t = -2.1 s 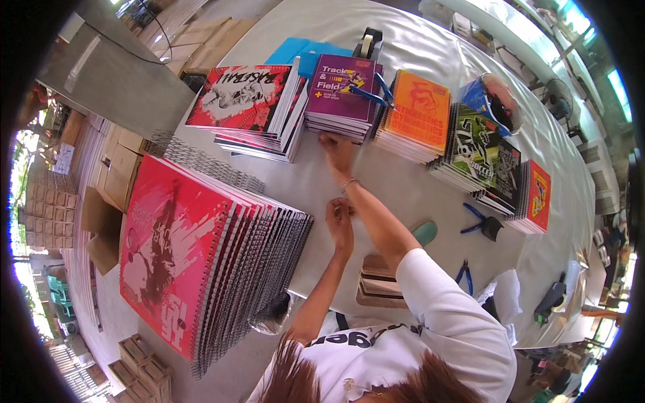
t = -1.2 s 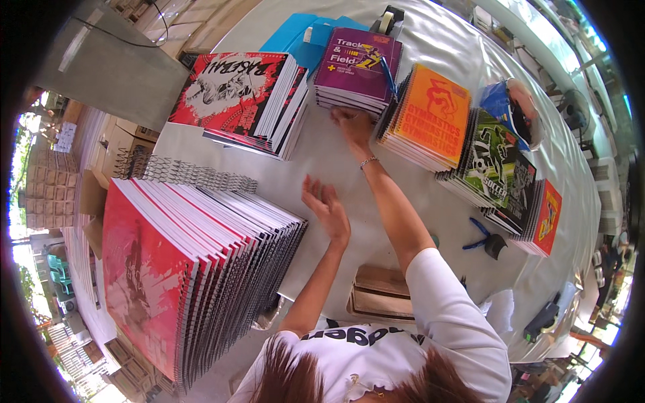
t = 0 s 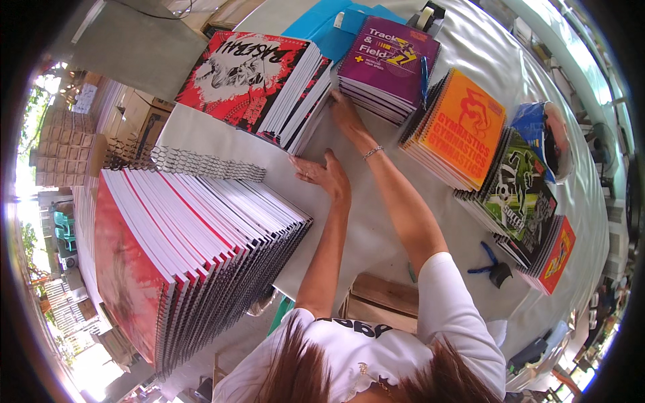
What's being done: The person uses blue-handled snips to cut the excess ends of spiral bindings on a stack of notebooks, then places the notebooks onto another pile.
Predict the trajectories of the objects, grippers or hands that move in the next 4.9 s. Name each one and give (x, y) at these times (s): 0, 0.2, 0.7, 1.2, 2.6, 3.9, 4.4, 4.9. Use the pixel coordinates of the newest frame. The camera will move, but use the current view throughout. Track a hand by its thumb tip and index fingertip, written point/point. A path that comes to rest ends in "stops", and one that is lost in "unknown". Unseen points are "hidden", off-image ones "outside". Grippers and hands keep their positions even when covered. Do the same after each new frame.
stack of red Baseball notebooks: (254, 86) (244, 92) (247, 89) (242, 92) (248, 87) (254, 84) (246, 93) (273, 77)
left hand: (328, 149)/(290, 157) (319, 152)/(283, 161) (317, 150)/(283, 157) (312, 152)/(283, 154) (313, 150)/(282, 156) (315, 145)/(287, 155) (302, 148)/(289, 158) (331, 141)/(305, 146)
right hand: (326, 105)/(324, 90) (321, 86)/(321, 84) (320, 92)/(315, 78) (327, 98)/(319, 82) (325, 93)/(327, 86) (325, 91)/(326, 86) (315, 93)/(318, 86) (349, 80)/(352, 75)

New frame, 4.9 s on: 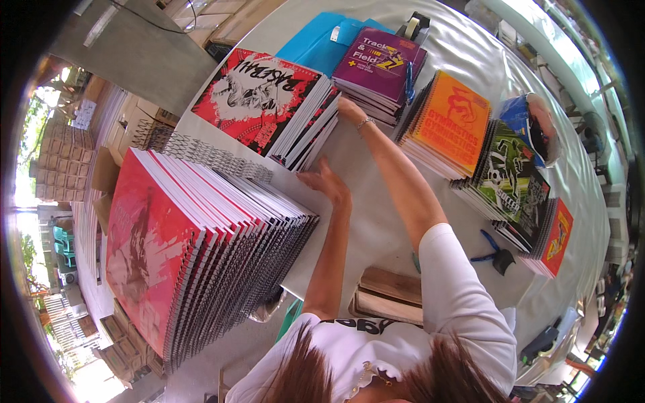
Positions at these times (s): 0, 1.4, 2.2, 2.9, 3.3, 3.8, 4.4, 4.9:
stack of red Baseball notebooks: (264, 103) (264, 131) (330, 170) (392, 212) (394, 213) (420, 227) (454, 212) (445, 204)
left hand: (320, 153)/(298, 162) (312, 172)/(287, 177) (345, 243)/(326, 223) (369, 270)/(365, 247) (375, 243)/(337, 208) (388, 248)/(354, 209) (414, 242)/(368, 200) (359, 250)/(352, 236)
right hand: (330, 101)/(332, 97) (322, 126)/(317, 120) (379, 170)/(378, 173) (436, 187)/(428, 187) (443, 190)/(435, 187) (461, 197)/(454, 191) (474, 257)/(470, 247) (441, 324)/(445, 310)

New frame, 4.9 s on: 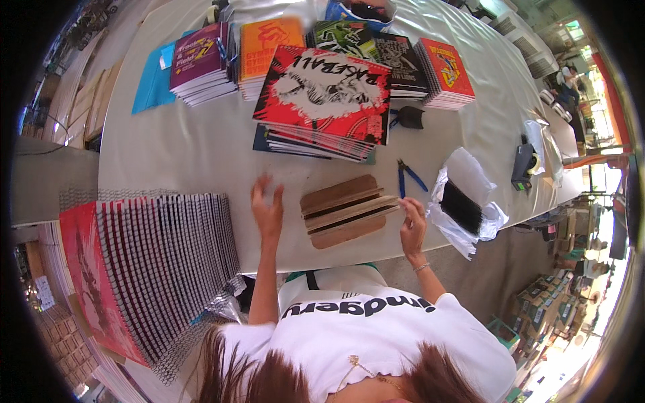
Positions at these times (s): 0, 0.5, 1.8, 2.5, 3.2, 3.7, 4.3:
blue-handled snips: (406, 174) (406, 174) (406, 174) (406, 174) (407, 160) (375, 179) (148, 315)
green plastic stool: hidden hidden (322, 312) (298, 269) hidden hidden hidden
left hand: (283, 190)/(270, 183) (353, 266)/(352, 266) (348, 290)/(335, 292) (306, 272)/(296, 276) (293, 270)/(288, 260) (205, 329)/(185, 330) (144, 352)/(124, 341)
right hand: (408, 216)/(402, 200) (389, 229)/(383, 212) (390, 221)/(379, 223) (393, 221)/(387, 219) (399, 167)/(416, 150) (379, 194)/(371, 158) (164, 326)/(133, 309)

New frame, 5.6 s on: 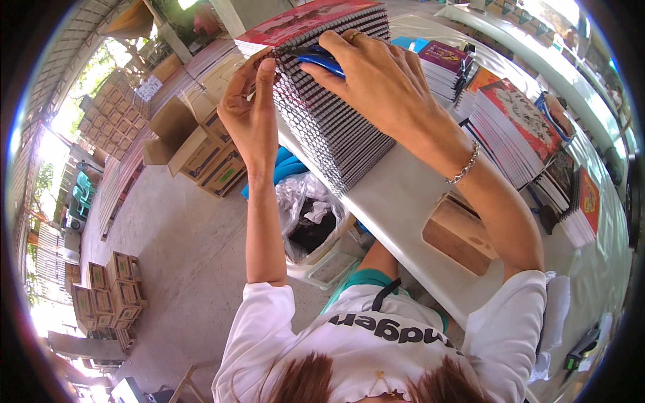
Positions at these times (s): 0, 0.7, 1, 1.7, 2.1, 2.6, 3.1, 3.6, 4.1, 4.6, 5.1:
blue-handled snips: (316, 58) (314, 61) (328, 62) (316, 71) (328, 73) (319, 76) (333, 79) (329, 83) (329, 86) (337, 91) (331, 92)
left hand: (268, 62)/(266, 51) (267, 64)/(267, 54) (250, 68)/(256, 57) (269, 65)/(273, 63) (251, 72)/(260, 57) (272, 72)/(274, 71) (254, 81)/(265, 73) (270, 83)/(278, 81) (286, 85)/(288, 83) (273, 88)/(282, 86) (278, 87)/(279, 79)
right hand: (310, 71)/(332, 56) (310, 73)/(332, 60) (321, 71)/(340, 48) (313, 87)/(336, 80) (320, 84)/(337, 57) (315, 82)/(333, 65) (323, 91)/(340, 65) (321, 94)/(338, 81) (322, 95)/(337, 72) (331, 103)/(345, 75) (323, 102)/(337, 78)

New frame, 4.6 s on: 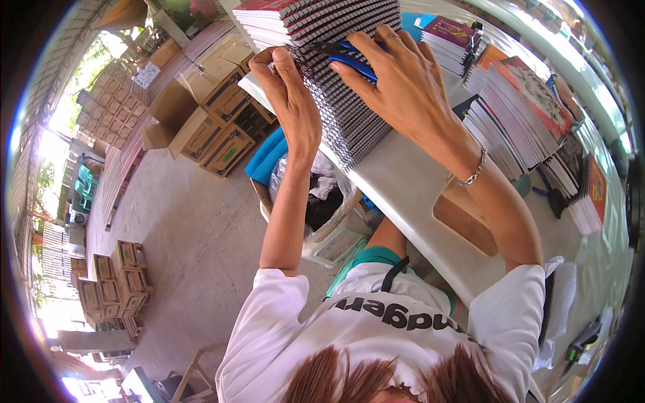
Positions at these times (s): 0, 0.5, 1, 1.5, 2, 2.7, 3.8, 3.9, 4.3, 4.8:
blue-handled snips: (348, 57) (341, 58) (351, 61) (342, 67) (344, 73) (350, 79) (352, 87) (360, 89) (346, 94) (354, 92)
left hand: (278, 53)/(288, 53) (283, 52)/(284, 46) (279, 60)/(284, 46) (294, 62)/(296, 53) (295, 66)/(293, 54) (301, 76)/(297, 66) (302, 82)/(306, 79) (294, 83)/(305, 81) (312, 88)/(302, 83) (310, 88)/(309, 84)
right hand: (341, 69)/(356, 41) (332, 68)/(347, 44) (344, 73)/(360, 50) (336, 81)/(351, 66) (338, 85)/(352, 58) (344, 91)/(361, 67) (346, 101)/(360, 86) (351, 103)/(366, 85) (340, 107)/(355, 79) (347, 103)/(360, 76)

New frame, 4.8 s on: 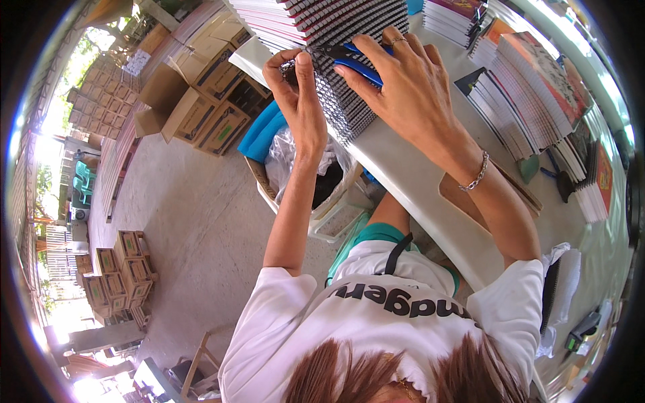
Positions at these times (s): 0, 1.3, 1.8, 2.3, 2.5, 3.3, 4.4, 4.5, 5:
blue-handled snips: (352, 59) (352, 69) (352, 70) (364, 77) (357, 78) (355, 83) (371, 90) (367, 92) (371, 96)
left hand: (301, 57)/(300, 54) (303, 64)/(301, 60) (313, 68)/(301, 64) (295, 69)/(303, 68) (304, 71)/(307, 69) (314, 77)/(313, 75) (309, 86)/(307, 84) (313, 88)/(309, 84) (316, 90)/(315, 87)
right hand: (343, 72)/(358, 43) (346, 84)/(362, 72) (344, 83)/(358, 57) (356, 89)/(371, 64) (347, 90)/(362, 66) (346, 93)/(361, 74) (360, 102)/(375, 78) (358, 104)/(374, 79) (360, 107)/(376, 86)

